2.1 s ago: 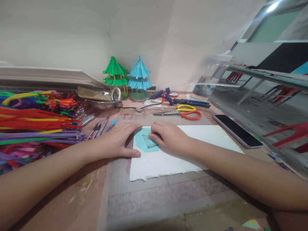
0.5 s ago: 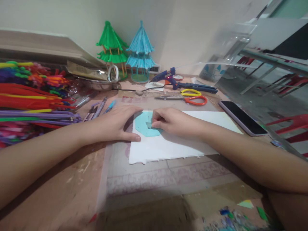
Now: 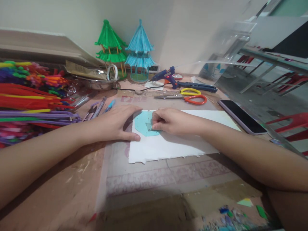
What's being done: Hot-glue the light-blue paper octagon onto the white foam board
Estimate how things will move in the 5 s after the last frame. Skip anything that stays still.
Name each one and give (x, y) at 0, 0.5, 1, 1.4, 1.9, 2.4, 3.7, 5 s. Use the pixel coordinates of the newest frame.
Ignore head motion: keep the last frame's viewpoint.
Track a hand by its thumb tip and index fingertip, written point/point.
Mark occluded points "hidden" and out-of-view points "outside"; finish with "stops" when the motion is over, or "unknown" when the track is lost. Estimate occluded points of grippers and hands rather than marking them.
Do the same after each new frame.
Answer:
light-blue paper octagon: (146, 124) (148, 123) (153, 122) (153, 122) (153, 122) (148, 125) (154, 124) (149, 125)
small clear ruler piece: (150, 126) (154, 117) (160, 95) (160, 94) (160, 94) (159, 95) stops
left hand: (140, 138)/(142, 111) (140, 138)/(142, 111) (153, 162)/(156, 145) (166, 174)/(162, 145) (141, 131)/(135, 134) (139, 126)/(139, 111) (150, 156)/(155, 130) (143, 138)/(140, 112)
right hand: (152, 127)/(157, 127) (154, 117)/(161, 118) (158, 92)/(167, 95) (158, 92)/(165, 95) (158, 92)/(165, 95) (157, 93)/(165, 96) (158, 95)/(165, 97) (157, 95)/(165, 98)

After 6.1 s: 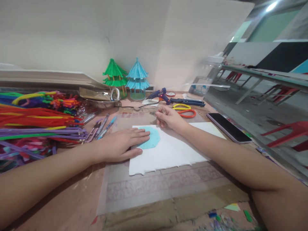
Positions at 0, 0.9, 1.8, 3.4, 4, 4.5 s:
white foam board: (173, 148) (174, 148) (173, 148) (178, 173) (172, 164) (170, 163)
light-blue paper octagon: (149, 137) (147, 138) (150, 136) (145, 130) stops
left hand: (141, 151)/(149, 139) (139, 140)/(144, 130) (140, 151)/(151, 146) (134, 132)/(137, 125) stops
right hand: (152, 113)/(158, 114) (152, 114)/(158, 115) (157, 115)/(153, 112) (161, 111)/(166, 115) (155, 107)/(160, 114) (156, 102)/(160, 106)

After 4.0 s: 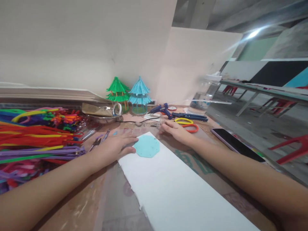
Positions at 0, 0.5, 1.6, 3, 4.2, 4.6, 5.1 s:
white foam board: (180, 191) (179, 189) (185, 192) (188, 198) (189, 201) (185, 199) (183, 196)
scissors with yellow and orange handles: (182, 124) (182, 124) (182, 124) (182, 124) (151, 130) stops
right hand: (160, 124)/(165, 130) (160, 117)/(165, 121) (162, 124)/(154, 125) (201, 135)/(203, 137) (161, 132)/(156, 128) (168, 124)/(163, 120) (184, 116)/(179, 120)

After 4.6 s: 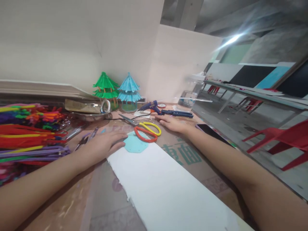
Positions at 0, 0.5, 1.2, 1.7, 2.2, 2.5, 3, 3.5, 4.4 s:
white foam board: (171, 189) (169, 187) (169, 189) (168, 190) (168, 189) (167, 188) (167, 195) (163, 194) (170, 196)
right hand: (156, 121)/(152, 118) (171, 113)/(167, 118) (159, 116)/(158, 116) (172, 112)/(167, 121) (168, 123)/(161, 129) (193, 123)/(183, 133) (205, 139)/(190, 141) (165, 122)/(161, 119) (172, 147)/(166, 141)

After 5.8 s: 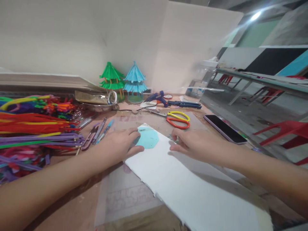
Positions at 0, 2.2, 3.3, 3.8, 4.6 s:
white foam board: (185, 180) (166, 149) stops
light-blue paper octagon: (147, 137) (141, 134) (139, 136) stops
dark blue hot glue gun: (156, 97) (158, 96) (170, 115) (159, 132) (157, 135)
left hand: (140, 147)/(137, 140) (138, 144)/(135, 147) (138, 140)/(131, 145) stops
right hand: (170, 148)/(173, 143) (157, 103)/(158, 103) (167, 129)/(168, 127) (157, 143)/(164, 137) (152, 147)/(159, 141)

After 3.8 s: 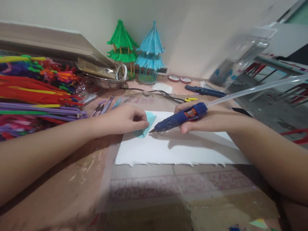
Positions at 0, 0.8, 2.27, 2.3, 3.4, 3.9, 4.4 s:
dark blue hot glue gun: (180, 118) (172, 123) (179, 113) (179, 113) (181, 106) stops
right hand: (174, 132)/(181, 126) (166, 135)/(174, 129) (168, 124)/(169, 121) (168, 123)/(170, 121) (168, 115)/(172, 116) (168, 116)/(171, 117) (171, 116)/(183, 117)

